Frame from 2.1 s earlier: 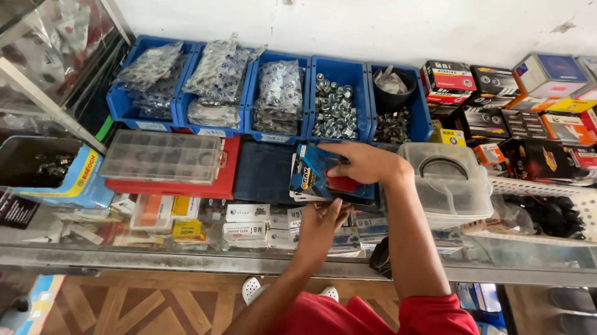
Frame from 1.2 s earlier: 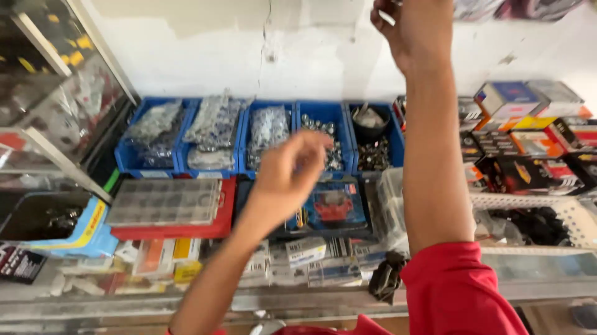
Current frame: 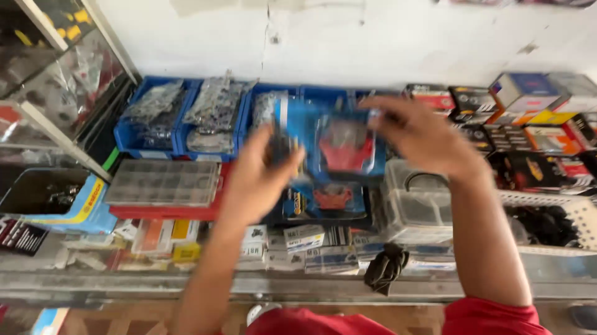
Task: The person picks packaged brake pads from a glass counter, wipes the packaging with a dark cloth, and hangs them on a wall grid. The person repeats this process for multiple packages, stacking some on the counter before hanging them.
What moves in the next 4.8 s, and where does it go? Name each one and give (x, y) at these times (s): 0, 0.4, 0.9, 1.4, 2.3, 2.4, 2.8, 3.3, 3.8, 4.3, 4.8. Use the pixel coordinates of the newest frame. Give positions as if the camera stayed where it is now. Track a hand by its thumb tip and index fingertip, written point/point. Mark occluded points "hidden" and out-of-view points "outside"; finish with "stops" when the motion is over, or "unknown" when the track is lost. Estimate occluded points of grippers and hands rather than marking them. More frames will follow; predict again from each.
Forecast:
blue brake pad pack: (331, 141) (324, 180) (331, 203) (331, 203) (331, 203) (331, 203) (331, 203) hidden hidden hidden hidden
blue brake pad pack: hidden hidden hidden outside outside outside (343, 163) (328, 189) stops
left hand: (304, 147)/(297, 139) (303, 185)/(283, 163) (311, 119)/(289, 87) (350, 14)/outside (323, 28)/(328, 35) (329, 5)/outside (315, 170)/(306, 153) (303, 193)/(273, 178) (331, 216)/(329, 189) (329, 214)/(329, 186) (350, 97)/(354, 75)
right hand: (377, 126)/(363, 106) (357, 164)/(354, 148) outside outside outside outside (372, 144)/(362, 136) (356, 123)/(355, 111) outside outside (456, 5)/outside

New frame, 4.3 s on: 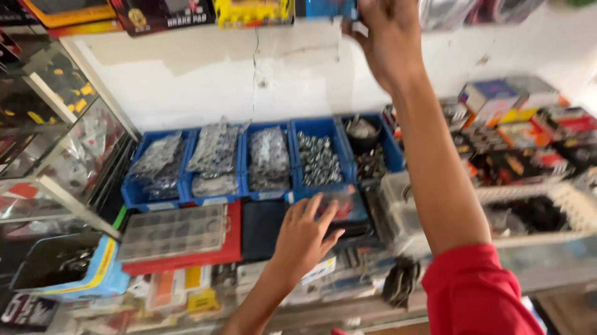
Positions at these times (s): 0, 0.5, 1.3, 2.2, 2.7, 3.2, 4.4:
blue brake pad pack: (328, 7) (381, 22) (335, 196) (330, 200) stops
blue brake pad pack: hidden hidden hidden hidden outside outside (350, 4)
left hand: (339, 230)/(334, 203) (338, 120)/(337, 102) (319, 212)/(298, 205) (309, 120)/(301, 100) (316, 40)/(291, 22) (320, 47)/(300, 25) outside
right hand: (364, 1)/outside (407, 35)/(414, 22) (358, 173)/(350, 165) outside outside outside (379, 21)/(381, 20)

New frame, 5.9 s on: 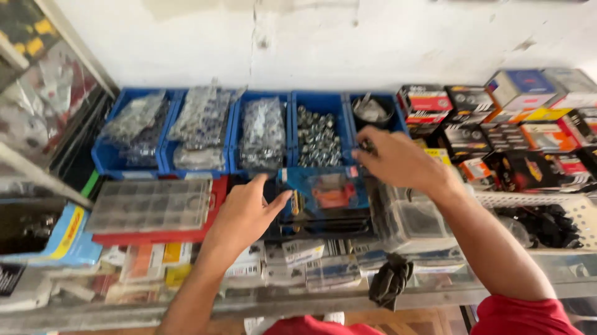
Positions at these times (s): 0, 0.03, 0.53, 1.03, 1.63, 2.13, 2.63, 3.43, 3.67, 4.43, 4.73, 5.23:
blue brake pad pack: hidden hidden outside outside outside outside outside outside (413, 18) (324, 204) (325, 209) (325, 209)
left hand: (285, 195)/(264, 180) (288, 189)/(267, 172) (365, 2)/outside outside outside/(328, 10) outside outside (348, 7)/outside (327, 82)/(328, 31) (299, 214)/(277, 192) (287, 206)/(257, 181) (265, 203)/(246, 178)
right hand: (358, 158)/(358, 145) (359, 147)/(357, 132) outside outside outside outside outside outside (457, 23)/(453, 12) (341, 167)/(339, 158) (369, 34)/(372, 9) outside

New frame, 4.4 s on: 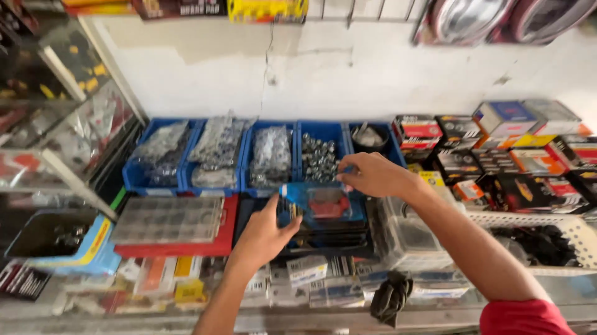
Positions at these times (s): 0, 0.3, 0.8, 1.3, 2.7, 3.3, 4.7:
blue brake pad pack: outside outside outside outside outside (331, 181) (328, 186)
left hand: (302, 215)/(283, 199) (292, 210)/(266, 189) (273, 204)/(256, 184) (276, 204)/(269, 185) (295, 205)/(294, 188) (307, 211)/(306, 181) (298, 204)/(297, 186)
right hand: (340, 177)/(338, 170) (359, 65)/(361, 46) outside outside (416, 30)/(426, 14) (362, 156)/(347, 153) outside

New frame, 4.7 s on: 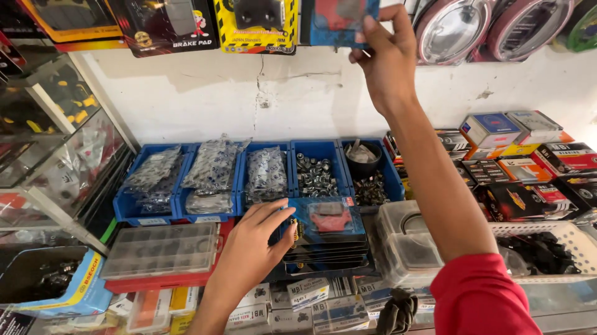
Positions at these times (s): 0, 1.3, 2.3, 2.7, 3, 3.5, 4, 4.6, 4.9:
blue brake pad pack: (340, 19) (374, 46) (270, 208) (291, 199) (314, 246) (332, 310) outside outside outside
dark cloth: (398, 313) (398, 313) (398, 313) (376, 302) (343, 244) (364, 289) outside (398, 329) (396, 317)
left hand: (293, 228)/(292, 210) (289, 184)/(287, 158) (259, 228)/(260, 207) (270, 214)/(286, 195) (286, 251)/(305, 236) (304, 323)/(321, 318) outside outside outside
right hand: (369, 22)/(376, 23) (417, 52)/(423, 61) (370, 311)/(371, 284) (370, 309)/(371, 291) (348, 264)/(355, 241) (371, 302)/(360, 300) outside/(397, 330) outside/(394, 317) outside/(384, 315)

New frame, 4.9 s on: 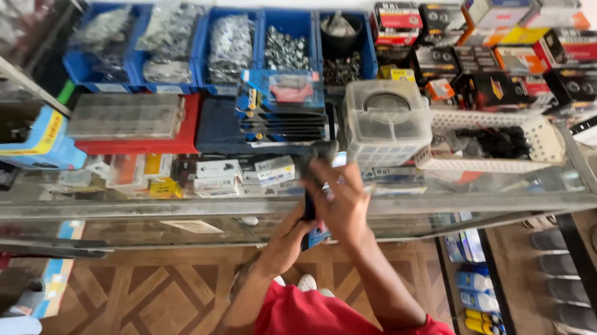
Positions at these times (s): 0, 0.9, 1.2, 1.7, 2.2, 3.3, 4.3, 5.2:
blue brake pad pack: (320, 205) (290, 171) (280, 172) (298, 185) (282, 164) (216, 164) (213, 154) (188, 164)
dark cloth: (318, 162) (332, 186) (320, 191) (287, 144) (258, 154) (222, 158) (246, 160) (193, 170)
left hand: (309, 222)/(318, 215) (291, 199)/(291, 169) (281, 201)/(279, 171) (285, 197)/(289, 174) (256, 175)/(269, 158) (201, 178)/(211, 158) (192, 166)/(185, 143) (178, 183)/(205, 150)
right hand: (307, 183)/(311, 163) (332, 214)/(336, 196) (315, 220)/(316, 207) (287, 164)/(284, 156) (258, 189)/(257, 176) (233, 184)/(228, 169) (255, 183)/(255, 159) (204, 210)/(195, 175)

